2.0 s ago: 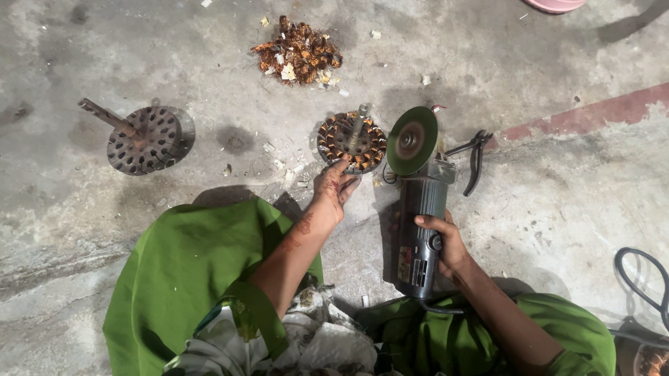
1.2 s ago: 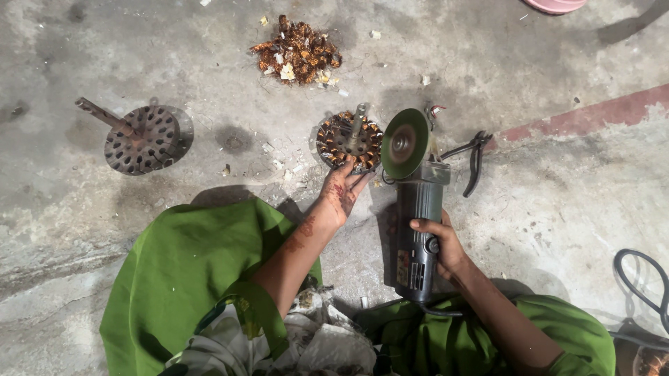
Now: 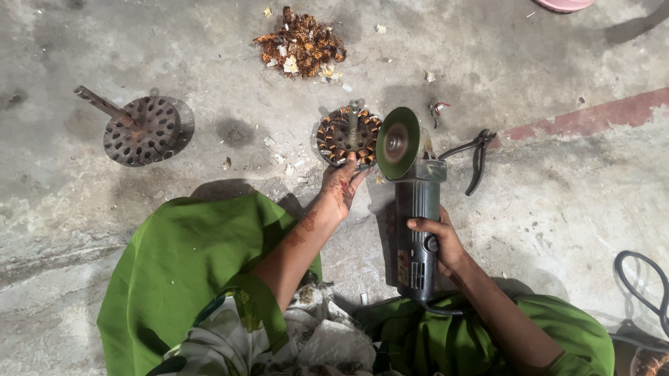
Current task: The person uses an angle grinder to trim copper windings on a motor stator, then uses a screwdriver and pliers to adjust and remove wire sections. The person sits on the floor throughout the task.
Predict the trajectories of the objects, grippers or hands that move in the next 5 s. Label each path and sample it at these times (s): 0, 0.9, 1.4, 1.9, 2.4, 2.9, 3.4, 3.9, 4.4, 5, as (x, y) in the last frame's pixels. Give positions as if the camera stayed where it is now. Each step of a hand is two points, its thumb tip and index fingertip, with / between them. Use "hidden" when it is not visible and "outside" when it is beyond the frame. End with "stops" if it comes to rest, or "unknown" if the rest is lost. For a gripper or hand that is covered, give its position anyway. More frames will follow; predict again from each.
angle grinder with green disc: (417, 205) (417, 204) (416, 204) (416, 204) (415, 203) (416, 204) (415, 203) (416, 203) (460, 201) (553, 195)
left hand: (353, 155)/(353, 157) (354, 154)/(356, 154) (354, 154)/(356, 151) (354, 154)/(356, 153) (354, 154)/(357, 153) (354, 154)/(356, 156) (354, 153)/(358, 152) (353, 152)/(357, 154) (365, 184)/(366, 182) (449, 230)/(481, 196)
right hand: (411, 224)/(412, 204) (411, 224)/(408, 204) (411, 223)/(408, 203) (411, 224)/(415, 202) (410, 223)/(410, 204) (410, 223)/(409, 203) (411, 224)/(405, 204) (411, 223)/(410, 204) (458, 212)/(425, 201) (538, 191)/(503, 169)

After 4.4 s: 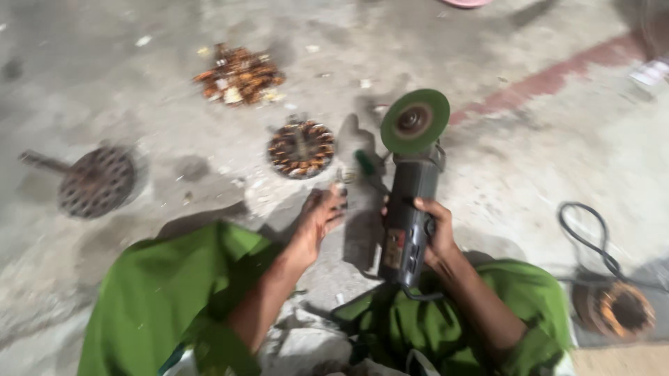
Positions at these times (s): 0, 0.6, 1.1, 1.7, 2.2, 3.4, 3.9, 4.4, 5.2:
angle grinder with green disc: (413, 189) (490, 167) (499, 179) (495, 186) stops
green-handled screwdriver: (374, 178) (374, 178) (374, 178) (374, 178) (374, 178) (374, 178) (374, 178) (374, 178) (362, 192)
left hand: (331, 192)/(334, 191) (415, 218)/(436, 181) (426, 189)/(445, 183) (425, 189)/(430, 185) (381, 198)/(383, 187) (286, 173)/(270, 156) (292, 171)/(291, 172) (306, 175)/(302, 172) (312, 172)/(314, 174)
right hand: (418, 200)/(388, 196) (485, 166)/(452, 153) (492, 181)/(464, 164) (461, 184)/(448, 182) (430, 172)/(446, 157) (385, 172)/(391, 149) (399, 193)/(395, 180) (403, 202)/(403, 192) (390, 210)/(390, 200)

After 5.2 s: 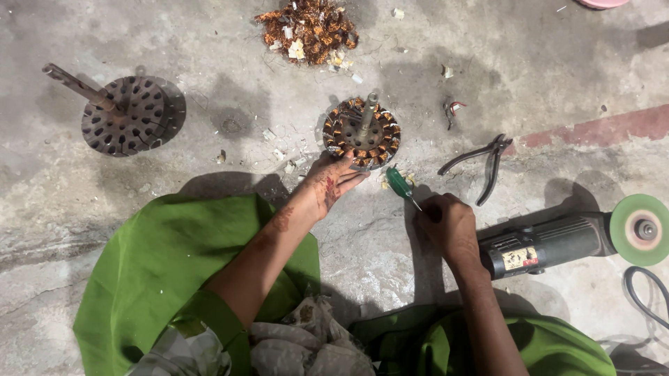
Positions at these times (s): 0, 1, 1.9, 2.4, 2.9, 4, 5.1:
copper-wound stator with shaft: (361, 135) (361, 134) (361, 133) (361, 134) (361, 133) (363, 126) (369, 145)
green-handled screwdriver: (412, 201) (407, 231) (411, 211) (408, 210) (409, 209) (391, 204) (394, 226)
left hand: (353, 154)/(352, 155) (351, 157)/(352, 154) (352, 158)/(353, 153) (353, 158)/(352, 155) (356, 159)/(358, 155) (359, 152)/(370, 156) (365, 174)/(363, 164)
right hand: (423, 216)/(426, 206) (409, 243)/(418, 227) (416, 224)/(413, 206) (416, 221)/(408, 205) (414, 211)/(409, 201) (395, 210)/(389, 205) (395, 222)/(381, 222)

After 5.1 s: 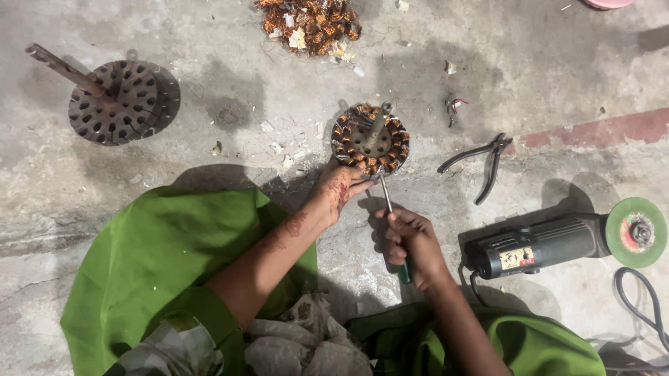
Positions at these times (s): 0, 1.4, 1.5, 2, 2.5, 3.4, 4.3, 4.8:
green-handled screwdriver: (394, 225) (394, 231) (393, 226) (393, 217) (384, 213) (383, 214) (434, 240) (413, 265)
left hand: (362, 169)/(360, 158) (358, 172)/(358, 161) (358, 172)/(357, 161) (358, 169)/(354, 157) (361, 165)/(362, 162) (359, 165)/(361, 163) (347, 156)/(348, 154) (359, 202)/(350, 182)
right hand: (392, 219)/(378, 218) (386, 221)/(374, 225) (385, 218)/(376, 225) (386, 208)/(385, 207) (380, 207)/(372, 218) (375, 208)/(375, 225) (424, 238)/(427, 237) (502, 228)/(518, 231)

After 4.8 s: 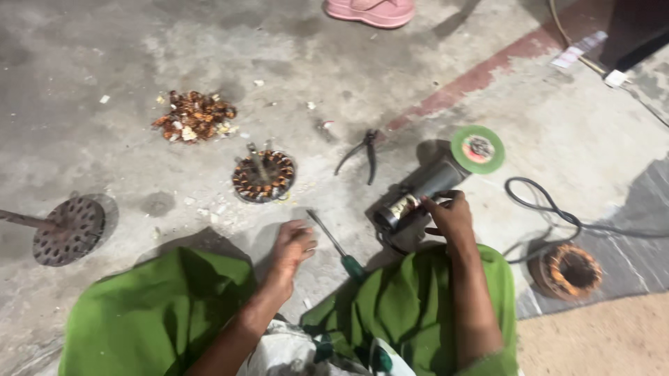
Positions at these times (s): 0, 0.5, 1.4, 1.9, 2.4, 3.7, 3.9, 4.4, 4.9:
angle grinder with green disc: (434, 183) (432, 180) (454, 169) (482, 148) (472, 153) (478, 153) (478, 152) (472, 156) (424, 163)
left hand: (310, 232)/(300, 222) (381, 229)/(367, 183) (416, 198)/(395, 170) (425, 207)/(411, 170) (429, 216)/(408, 187) (405, 205)/(408, 178) (405, 204)/(404, 178) (407, 208)/(413, 184) (256, 202)/(270, 215)
right hand: (421, 196)/(441, 193) (409, 172)/(392, 186) (441, 156)/(413, 152) (474, 152)/(441, 134) (461, 154)/(437, 138) (471, 156)/(440, 143) (472, 156)/(440, 144) (467, 157)/(435, 147) (419, 178)/(405, 168)

